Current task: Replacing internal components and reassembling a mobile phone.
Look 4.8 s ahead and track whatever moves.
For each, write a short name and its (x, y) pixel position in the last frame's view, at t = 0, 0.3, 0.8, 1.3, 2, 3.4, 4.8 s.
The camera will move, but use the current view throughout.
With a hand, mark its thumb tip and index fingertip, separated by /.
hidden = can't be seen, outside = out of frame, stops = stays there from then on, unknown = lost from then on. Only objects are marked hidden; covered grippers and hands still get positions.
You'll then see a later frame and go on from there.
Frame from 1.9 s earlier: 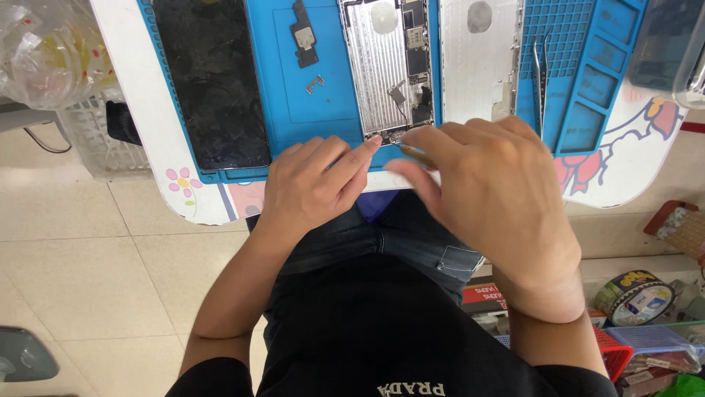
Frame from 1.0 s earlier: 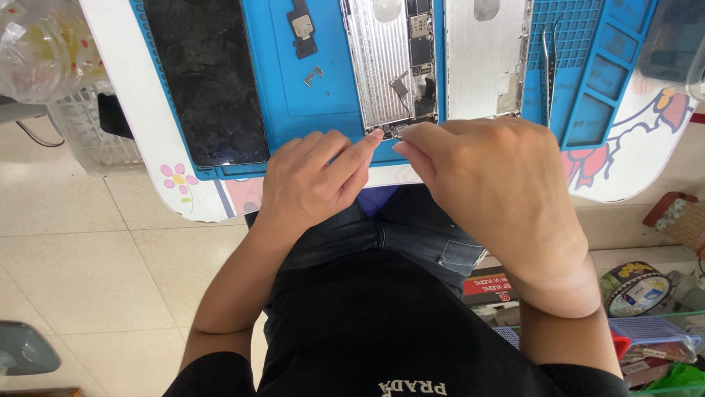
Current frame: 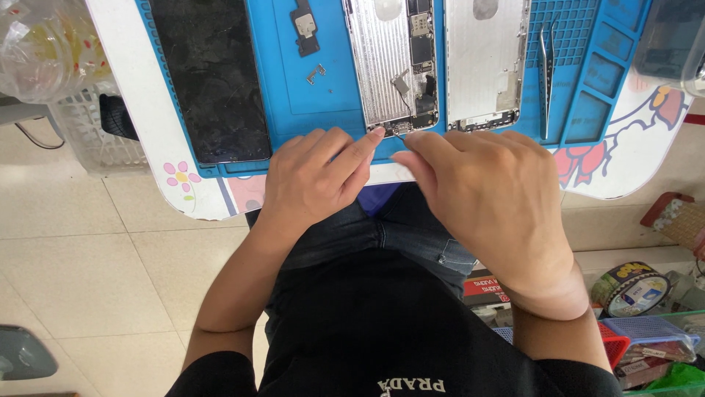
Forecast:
gold precision screwdriver: hidden (449, 151) (470, 159) (440, 166) (435, 167) (438, 168) (443, 126)
left hand: (366, 151)/(380, 129) (367, 151)/(381, 129) (378, 172)/(370, 142) (378, 186)/(362, 165) (375, 179)/(367, 168) (320, 118)/(312, 106) (360, 150)/(373, 130)
right hand: (401, 158)/(416, 144) (429, 148)/(429, 136) (468, 152)/(463, 150) (428, 163)/(424, 159) (421, 166)/(419, 161) (428, 165)/(427, 160) (421, 122)/(427, 117)

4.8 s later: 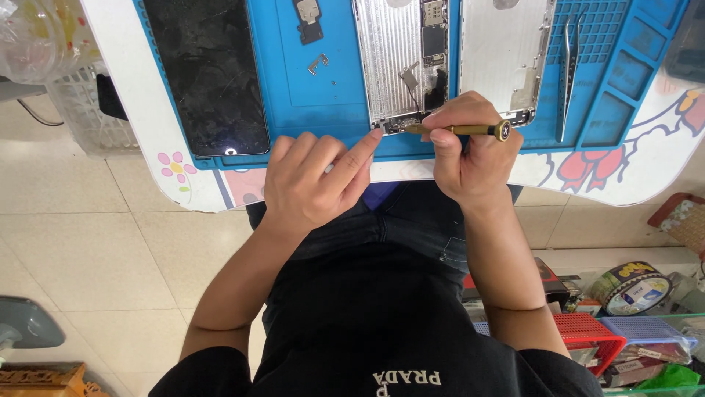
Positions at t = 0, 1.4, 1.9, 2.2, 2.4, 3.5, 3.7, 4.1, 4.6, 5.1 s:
gold precision screwdriver: (454, 130) hidden hidden hidden (425, 165) (430, 163) (434, 169) (489, 139) (453, 139) (440, 150)
left hand: (364, 150)/(378, 130) outside unknown
right hand: (430, 125)/(437, 119) (402, 148)/(415, 147) (396, 149)/(413, 145) (406, 160)/(410, 154) (411, 164)/(405, 150) (404, 161)/(417, 157) (405, 161)/(418, 161) (467, 141)/(482, 134) (436, 148)/(444, 126) (406, 151)/(425, 138)

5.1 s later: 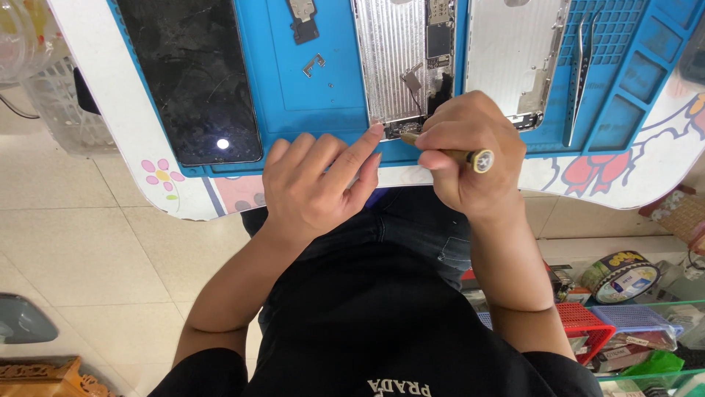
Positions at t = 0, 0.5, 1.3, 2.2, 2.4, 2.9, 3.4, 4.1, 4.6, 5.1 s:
gold precision screwdriver: (446, 152) (407, 156) hidden (417, 169) (442, 163) (474, 140) (465, 150) (458, 158) (451, 162) (453, 166)
tiny screw: hidden hidden hidden hidden hidden hidden hidden (382, 150) (382, 160) (382, 169)
left hand: (371, 150)/(379, 127) (372, 153)/(380, 126) (371, 167)/(378, 144) (370, 163)/(376, 137) (370, 161)/(376, 138) (371, 159)/(377, 135) (370, 155)/(375, 133) (382, 166)/(376, 145) (377, 160)/(374, 159) (380, 176)/(376, 168)
right hand: (410, 154)/(430, 139) (412, 169)/(429, 170) (390, 150)/(430, 147) (406, 173)/(415, 164) (420, 169)/(432, 156) (448, 136)/(459, 130) (439, 143)/(449, 135) (436, 151)/(444, 142) (431, 158)/(440, 147) (433, 162)/(442, 151)

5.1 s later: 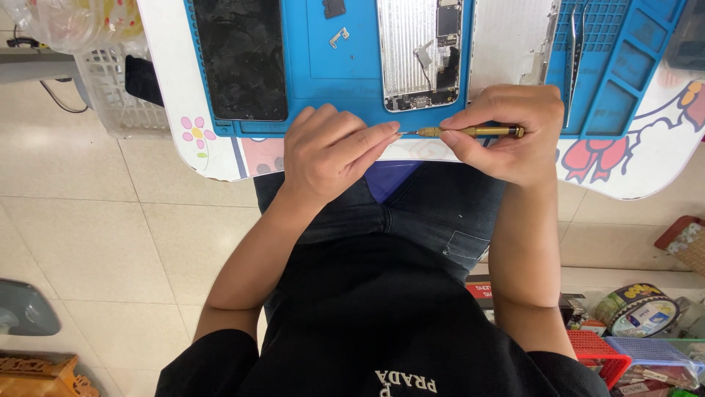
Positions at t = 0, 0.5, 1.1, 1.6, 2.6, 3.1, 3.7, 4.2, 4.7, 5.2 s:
left hand: (397, 139)/(395, 128) (391, 140)/(408, 129) (361, 101)/(356, 100) (347, 80)/(342, 62) (349, 85)/(344, 66) (352, 85)/(346, 62) (351, 84)/(343, 63) (354, 86)/(344, 70) (354, 85)/(343, 66) (353, 87)/(349, 71)
right hand: (446, 128)/(454, 118) (444, 134)/(450, 125) (454, 126)/(462, 117) (455, 127)/(464, 121) (454, 125)/(464, 115) (456, 124)/(464, 118) (456, 124)/(464, 118) (455, 125)/(463, 114) (458, 135)/(465, 126) (455, 133)/(464, 122)

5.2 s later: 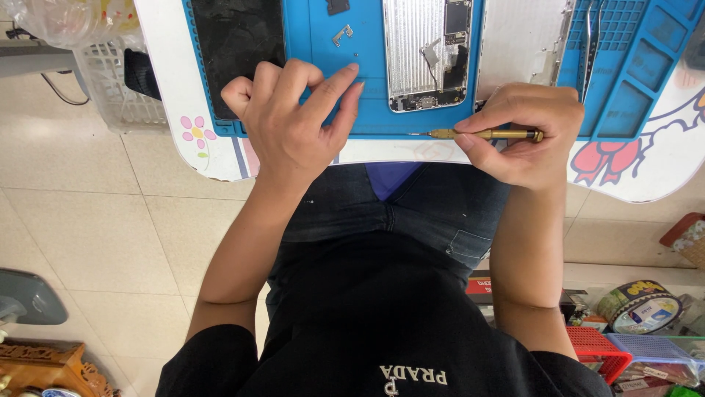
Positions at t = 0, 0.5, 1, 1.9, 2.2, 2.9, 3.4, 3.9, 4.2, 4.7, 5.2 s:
gold precision screwdriver: (479, 133) (493, 105) (436, 123) (437, 120) (456, 135) (435, 126) (434, 111) (443, 116) (416, 100) (364, 101) (467, 113)
left hand: (356, 84)/(351, 67) (366, 94)/(364, 81) (361, 109)/(380, 95) (362, 105)/(385, 84) (365, 105)/(386, 85) (374, 104)/(395, 84) (375, 104)/(395, 86) (362, 108)/(384, 86) (331, 127)/(337, 129) (339, 135)/(347, 136) (345, 104)/(347, 90)
right hand: (460, 132)/(470, 121) (480, 109)/(483, 89) (415, 117)/(418, 98) (415, 109)/(427, 91) (435, 120)/(442, 109) (423, 119)/(419, 94) (423, 105)/(433, 93) (433, 107)/(434, 95) (403, 93)/(400, 78) (366, 95)/(362, 80) (444, 89)/(457, 89)

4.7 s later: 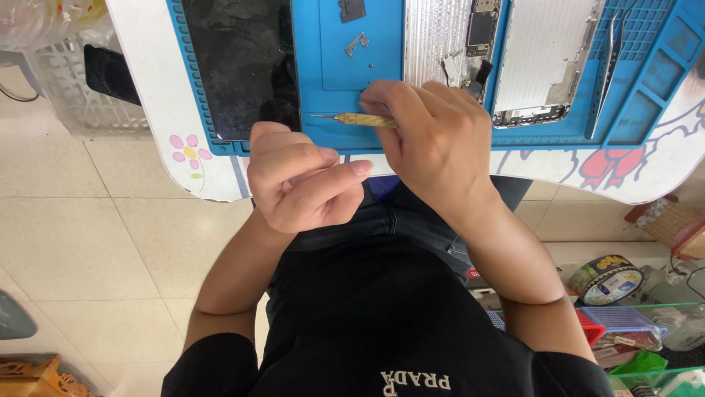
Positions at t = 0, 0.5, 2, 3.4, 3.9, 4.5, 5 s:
gold precision screwdriver: (377, 121) (483, 133) (473, 108) (483, 119) (511, 116) (489, 124) (489, 122)
left hand: (352, 161)/(364, 167) (356, 124)/(359, 110) (358, 127)/(360, 107) (383, 149)/(393, 137) (414, 158)/(429, 134) (407, 149)/(418, 139) (408, 151)/(418, 140)
right hand: (377, 114)/(376, 100) (459, 107)/(474, 109) (476, 114)/(509, 97) (470, 121)/(480, 112) (520, 109)/(501, 107) (475, 117)/(468, 107) (472, 119)/(467, 106)

